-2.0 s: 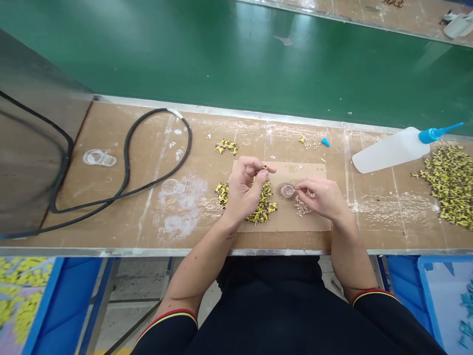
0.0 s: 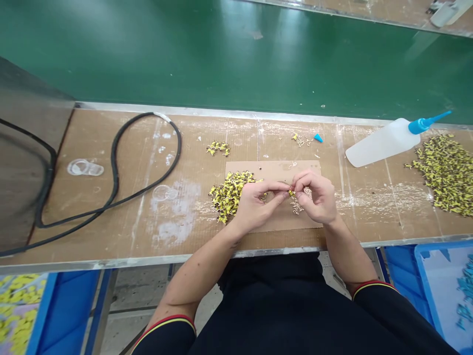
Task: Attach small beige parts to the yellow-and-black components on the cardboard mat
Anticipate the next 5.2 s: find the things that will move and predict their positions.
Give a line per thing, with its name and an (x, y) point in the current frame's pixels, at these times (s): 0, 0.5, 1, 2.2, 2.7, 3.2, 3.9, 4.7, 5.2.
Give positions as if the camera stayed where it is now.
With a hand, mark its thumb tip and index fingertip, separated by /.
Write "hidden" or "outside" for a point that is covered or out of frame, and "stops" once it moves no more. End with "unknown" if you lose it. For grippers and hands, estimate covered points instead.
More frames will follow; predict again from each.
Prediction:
yellow-and-black component: (291, 193) (291, 193) (290, 191) (287, 192) (287, 194) (275, 181) (238, 165) (203, 150) (203, 150)
left hand: (289, 193)/(292, 191) (288, 193)/(294, 193) (285, 193)/(289, 196) (283, 194)/(281, 186) (284, 195)/(285, 195) (267, 183)/(273, 187) (221, 160)/(223, 158) (260, 183)/(263, 184) (259, 181)/(261, 182)
right hand: (297, 194)/(297, 197) (295, 193)/(295, 198) (291, 193)/(292, 197) (288, 200)/(293, 199) (291, 196)/(293, 202) (290, 193)/(287, 193) (306, 181)/(305, 182) (306, 191)/(307, 197) (302, 192)/(301, 198)

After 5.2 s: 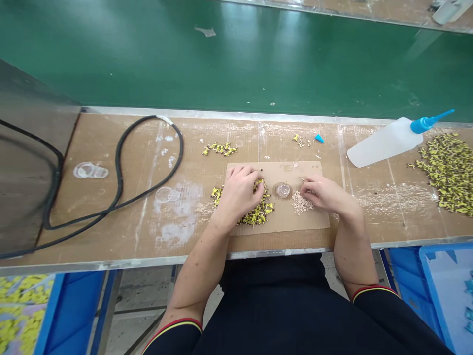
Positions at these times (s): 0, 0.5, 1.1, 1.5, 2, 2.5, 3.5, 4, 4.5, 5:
yellow-and-black component: hidden (248, 165) (246, 166) (264, 178) (288, 193) (288, 193) (268, 178) (276, 180) (287, 188) (291, 191)
small beige part: hidden hidden hidden (304, 188) (293, 195) (289, 194) (290, 188) stops
left hand: (260, 182)/(262, 183) (245, 168)/(252, 168) (241, 168)/(249, 166) (260, 181)/(270, 181) (283, 192)/(289, 198) (284, 194)/(286, 199) (271, 179)/(275, 175) (275, 184)/(282, 176) (284, 191)/(291, 183) (288, 193)/(291, 194)
right hand: (303, 193)/(302, 199) (304, 193)/(303, 199) (310, 190)/(307, 196) (305, 189)/(308, 187) (295, 195)/(301, 184) (287, 196)/(289, 194) (293, 187)/(291, 191) (298, 188)/(297, 192) (297, 194)/(297, 197) (296, 193)/(295, 198)

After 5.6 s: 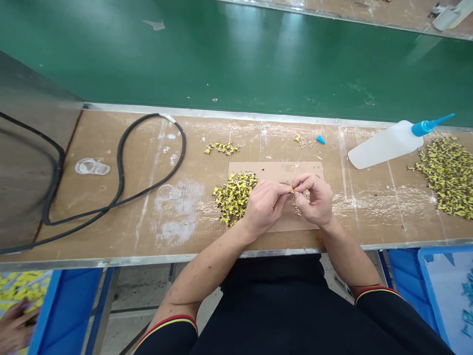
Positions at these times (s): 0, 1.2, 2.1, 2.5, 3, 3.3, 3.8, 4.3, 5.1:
yellow-and-black component: (293, 190) hidden (215, 163) stops
yellow-and-black component: hidden hidden hidden hidden (263, 176) (257, 172) (255, 169) (259, 169) (290, 196)
small beige part: hidden hidden hidden hidden hidden hidden hidden (311, 187) (291, 197)
left hand: (291, 193)/(292, 195) (223, 151)/(224, 148) (263, 188)/(262, 194) (263, 185)/(262, 186) (258, 179)/(268, 173) (252, 173)/(264, 171) (251, 172)/(254, 162) (255, 172)/(257, 176) (289, 199)/(292, 203)
right hand: (294, 193)/(297, 197) (308, 182)/(306, 179) (306, 194)/(307, 199) (311, 190)/(311, 195) (306, 198)/(304, 198) (306, 197)/(305, 204) (307, 193)/(305, 198) (314, 186)/(310, 191) (291, 198)/(290, 200)

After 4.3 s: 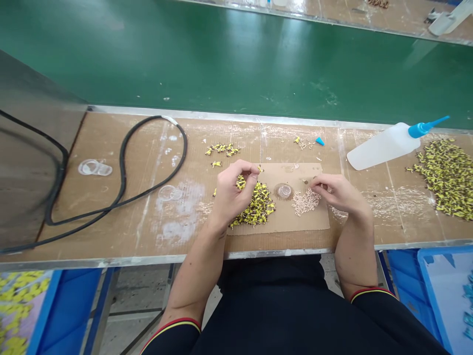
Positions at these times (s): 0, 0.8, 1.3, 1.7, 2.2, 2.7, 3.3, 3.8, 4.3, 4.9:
yellow-and-black component: (259, 170) (289, 196) (287, 194) (280, 185) (270, 178) (272, 179) (292, 191) stops
small beige part: (310, 187) (291, 197) (299, 192) (296, 188) (292, 190) (293, 190) (296, 191) hidden hidden hidden
left hand: (255, 173)/(257, 177) (288, 199)/(291, 203) (289, 199)/(291, 197) (276, 187)/(276, 181) (268, 178)/(274, 176) (270, 180)/(276, 179) (289, 193)/(293, 196) (290, 195)/(296, 197) (289, 194)/(292, 193) (286, 196)/(291, 192)
right hand: (313, 187)/(310, 192) (291, 198)/(289, 200) (298, 192)/(297, 195) (299, 188)/(297, 191) (296, 191)/(293, 193) (298, 190)/(296, 194) (298, 195)/(298, 198) (297, 196)/(298, 199) (295, 196)/(296, 197) (292, 197)/(294, 199)

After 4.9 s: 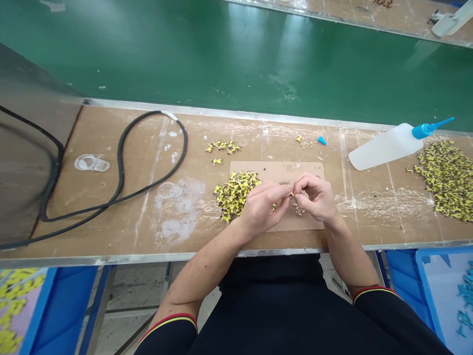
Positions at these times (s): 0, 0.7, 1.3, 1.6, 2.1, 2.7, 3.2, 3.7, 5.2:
yellow-and-black component: (293, 192) (293, 194) (292, 191) (291, 192) (218, 160) stops
left hand: (288, 195)/(295, 191) (289, 196)/(280, 184) (288, 192)/(292, 191) (286, 192)/(292, 193) (217, 149)/(217, 148) (259, 187)/(261, 179) (272, 201)/(273, 197) (270, 202)/(270, 207) (290, 196)/(293, 196)
right hand: (294, 197)/(296, 198) (293, 200)/(296, 192) (293, 195)/(295, 201) (292, 195)/(294, 201) (299, 190)/(298, 187) (302, 199)/(300, 197) (303, 197)/(302, 200) (306, 198)/(305, 204) (300, 192)/(300, 195)

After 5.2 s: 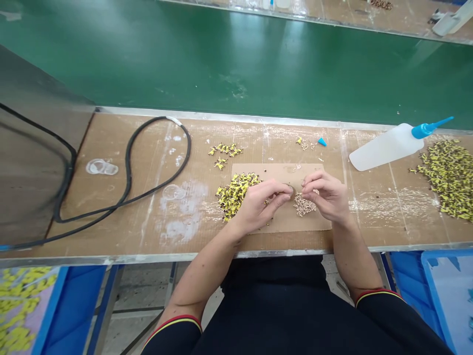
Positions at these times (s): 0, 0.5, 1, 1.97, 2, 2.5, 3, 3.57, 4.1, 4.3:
yellow-and-black component: (290, 193) (290, 194) (282, 188) (275, 179) (275, 179) (268, 179) (274, 179) (292, 193) stops
small beige part: (302, 193) (292, 195) (300, 190) (293, 188) (293, 188) (293, 188) (299, 187) (297, 192) (295, 191) hidden
left hand: (290, 197)/(292, 197) (291, 195)/(290, 200) (281, 187)/(287, 189) (277, 184)/(275, 181) (277, 184)/(274, 182) (277, 183)/(270, 176) (280, 183)/(276, 177) (295, 196)/(291, 195) (296, 198)/(295, 194) (295, 196)/(296, 191)
right hand: (300, 193)/(300, 196) (291, 196)/(289, 197) (299, 190)/(298, 193) (296, 189)/(294, 191) (296, 189)/(294, 191) (295, 189)/(294, 192) (301, 187)/(298, 190) (297, 194)/(296, 196) stops

